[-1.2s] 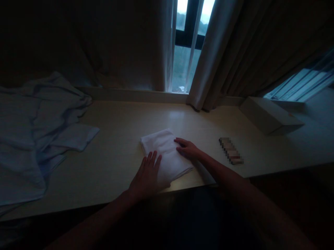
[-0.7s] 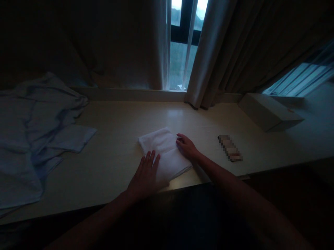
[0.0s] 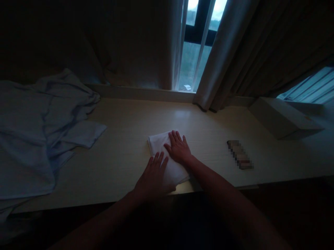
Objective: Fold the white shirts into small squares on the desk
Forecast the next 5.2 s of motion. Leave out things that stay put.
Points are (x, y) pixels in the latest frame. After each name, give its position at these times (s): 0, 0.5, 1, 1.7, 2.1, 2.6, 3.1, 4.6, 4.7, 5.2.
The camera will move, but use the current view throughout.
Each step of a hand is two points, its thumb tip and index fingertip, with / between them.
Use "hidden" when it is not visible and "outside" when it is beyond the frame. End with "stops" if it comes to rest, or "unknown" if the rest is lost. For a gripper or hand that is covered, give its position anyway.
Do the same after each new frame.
right hand: (166, 145)/(170, 133) (165, 141)/(171, 131) (167, 141)/(174, 131) (167, 141)/(170, 131) (168, 159)/(173, 145) (167, 171)/(173, 153) (188, 181)/(190, 169) (195, 156)/(196, 148) (191, 162)/(193, 152) (167, 186)/(167, 170)

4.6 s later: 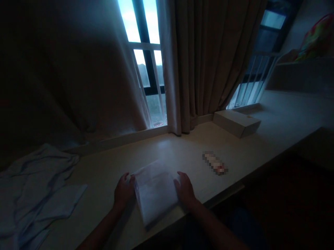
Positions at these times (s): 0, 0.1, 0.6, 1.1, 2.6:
left hand: (135, 176)/(130, 173) (142, 177)/(140, 170) (157, 179)/(155, 168) (140, 181)/(130, 177) (157, 219)/(149, 202)
right hand: (177, 180)/(177, 172) (174, 187)/(173, 177) (155, 221)/(152, 205) (156, 215)/(156, 199) (169, 190)/(175, 184)

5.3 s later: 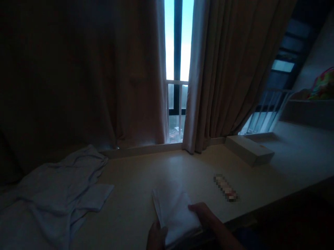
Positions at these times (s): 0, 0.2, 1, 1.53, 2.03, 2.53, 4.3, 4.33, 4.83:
folded white shirt: (175, 212) (175, 210) (175, 211) (171, 208) (185, 192) (198, 177) (219, 162) stops
left hand: (167, 228)/(169, 219) (163, 225)/(165, 217) (178, 193)/(178, 183) (162, 214)/(156, 220) unknown

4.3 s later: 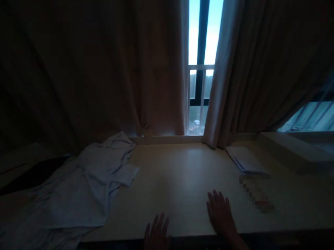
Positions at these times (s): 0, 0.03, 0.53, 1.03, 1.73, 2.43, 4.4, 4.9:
white collared long-sleeve shirt: (83, 191) (83, 191) (83, 191) (85, 194) (164, 205) (179, 206) (187, 201) (189, 204)
left hand: (163, 235)/(169, 218) (163, 235)/(169, 218) (157, 227)/(157, 215) (105, 192)/(101, 194) (218, 226)/(217, 210) (161, 202)/(153, 191) (169, 219)/(170, 225) (169, 233)/(173, 231)
right hand: (208, 206)/(207, 195) (208, 206)/(207, 195) (206, 198)/(207, 187) (206, 197)/(207, 187) (206, 197)/(207, 186) (210, 192)/(209, 192) (206, 184)/(204, 183) (252, 178)/(253, 177)

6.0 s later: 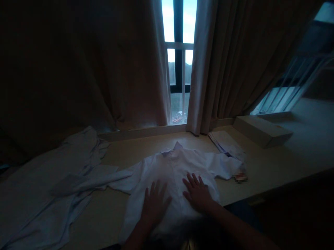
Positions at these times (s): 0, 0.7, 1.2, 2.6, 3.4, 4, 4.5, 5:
white collared long-sleeve shirt: (175, 196) (174, 194) (175, 191) (175, 193) (175, 191) (173, 189) stops
left hand: (168, 198)/(166, 184) (166, 182)/(164, 171) (167, 179)/(164, 168) stops
right hand: (185, 192)/(183, 180) (182, 173)/(183, 164) (181, 171)/(183, 164) (183, 170)/(184, 169) (184, 146)/(184, 153) (174, 150)/(175, 149) (179, 144)/(179, 141) (173, 162)/(174, 155)

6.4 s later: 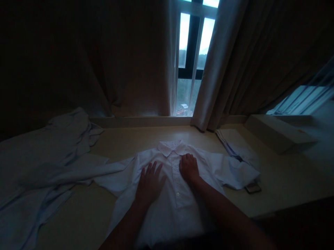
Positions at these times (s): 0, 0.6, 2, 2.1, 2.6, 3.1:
left hand: (165, 177)/(163, 165) (165, 177)/(162, 165) (165, 177)/(162, 165) (165, 176)/(163, 165) (166, 163)/(165, 163) unknown
right hand: (181, 161)/(183, 160) (182, 161)/(183, 160) (178, 163)/(177, 156) (179, 162)/(180, 157) (182, 162)/(183, 160) (181, 162)/(182, 160)

